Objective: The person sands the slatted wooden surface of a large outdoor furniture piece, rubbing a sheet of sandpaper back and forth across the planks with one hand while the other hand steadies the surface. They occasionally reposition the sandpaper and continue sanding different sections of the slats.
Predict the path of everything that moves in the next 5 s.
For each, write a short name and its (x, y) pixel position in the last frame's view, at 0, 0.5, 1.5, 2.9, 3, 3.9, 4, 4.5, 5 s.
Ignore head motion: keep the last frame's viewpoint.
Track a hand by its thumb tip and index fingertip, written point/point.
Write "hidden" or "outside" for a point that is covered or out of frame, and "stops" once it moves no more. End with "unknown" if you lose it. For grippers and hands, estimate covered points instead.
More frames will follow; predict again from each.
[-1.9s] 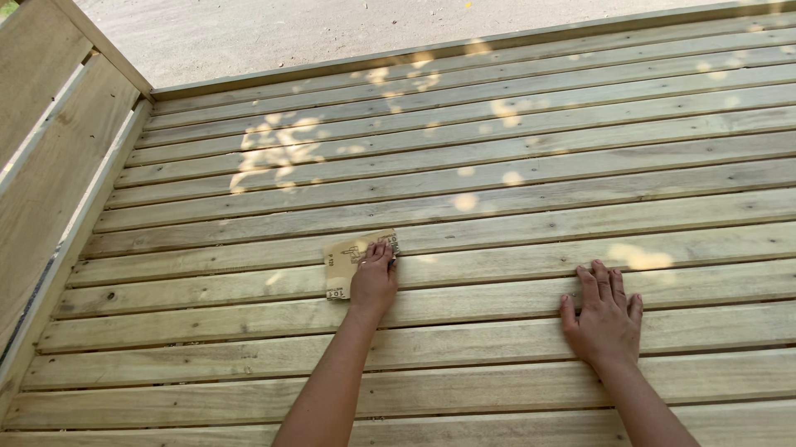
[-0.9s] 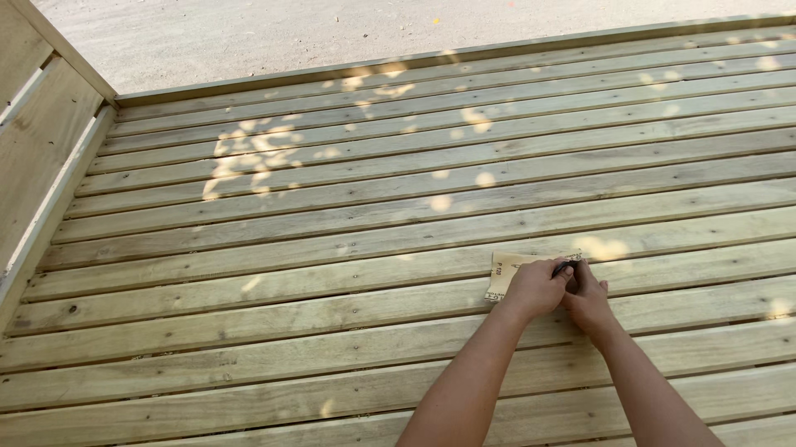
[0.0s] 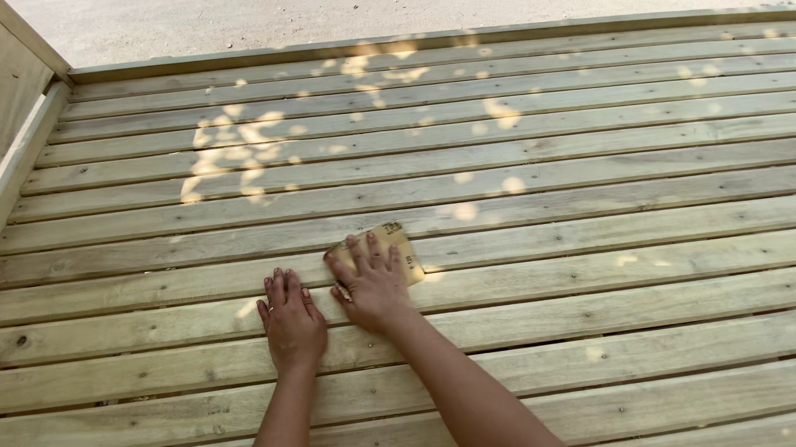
tan sandpaper sheet: (377, 258) (579, 273) (541, 363) (537, 408) (575, 403) (430, 369) (497, 389) (389, 416) (400, 408)
left hand: (304, 289)/(290, 269) (299, 290)/(283, 269) (319, 289)/(310, 265) outside/(317, 432) outside/(315, 438) (349, 439)/(308, 429) (346, 442)/(302, 433) outside outside
right hand: (347, 280)/(346, 245) (517, 264)/(529, 229) (496, 386)/(486, 343) outside/(478, 439) outside/(516, 429) (431, 419)/(397, 396) (491, 440)/(451, 420) outside outside

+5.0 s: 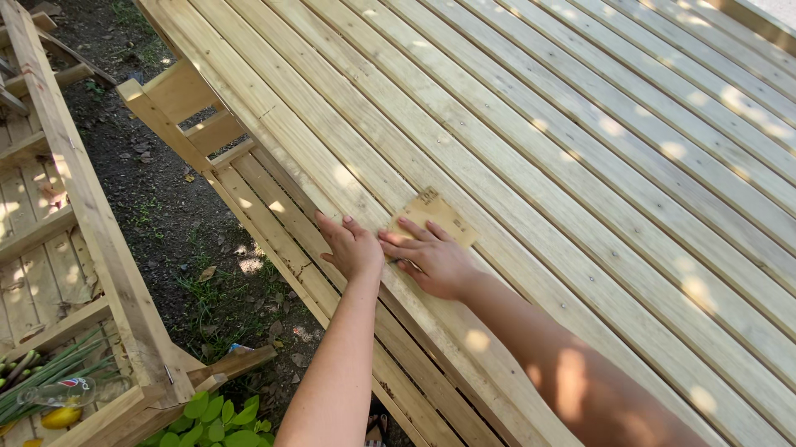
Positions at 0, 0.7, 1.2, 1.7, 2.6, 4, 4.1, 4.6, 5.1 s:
tan sandpaper sheet: (430, 226) (459, 241) (471, 274) (483, 283) (477, 287) (473, 281) (510, 320) (386, 200) (519, 313)
left hand: (344, 216)/(312, 210) (372, 235)/(325, 229) (378, 248)/(331, 243) (376, 243)/(328, 237) (379, 245)/(329, 238) (369, 244)/(326, 238) (367, 246)/(328, 240) (361, 251)/(338, 237) (385, 225)/(314, 225)
right hand: (402, 272)/(379, 247) (426, 268)/(417, 238) (442, 308)/(427, 272) (446, 310)/(431, 275) (438, 305)/(426, 272) (437, 310)/(422, 277) (470, 347)/(447, 311) (357, 234)/(341, 212) (483, 344)/(461, 305)

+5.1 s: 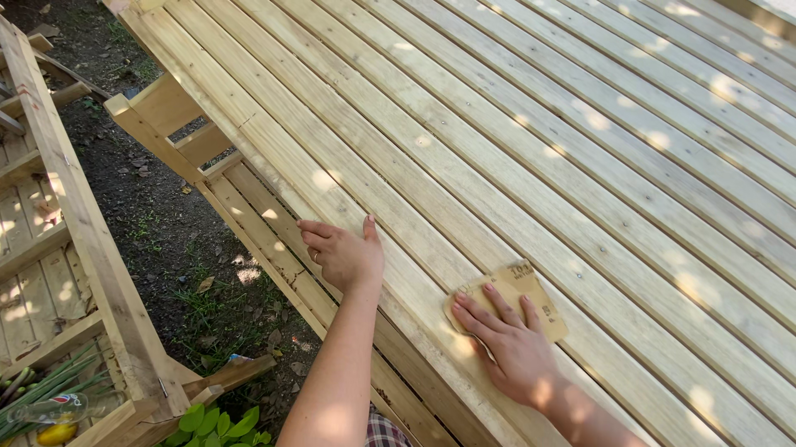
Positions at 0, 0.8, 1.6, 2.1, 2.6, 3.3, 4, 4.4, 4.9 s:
tan sandpaper sheet: (507, 308) (407, 209) (473, 262) (446, 234) (435, 227) (461, 241) (473, 255) (434, 223) (551, 305)
left hand: (369, 223)/(295, 225) (346, 227)/(292, 222) (344, 235)/(293, 220) (344, 234)/(292, 220) (341, 231)/(291, 219) (342, 230)/(293, 220) (341, 230)/(292, 221) (342, 232)/(294, 223) (346, 236)/(293, 225)
right hand: (472, 341)/(448, 302) (372, 236)/(362, 205) (430, 278)/(416, 246) (408, 258)/(393, 225) (403, 258)/(390, 224) (424, 264)/(414, 231) (439, 285)/(421, 252) (400, 252)/(388, 222) (500, 316)/(484, 275)

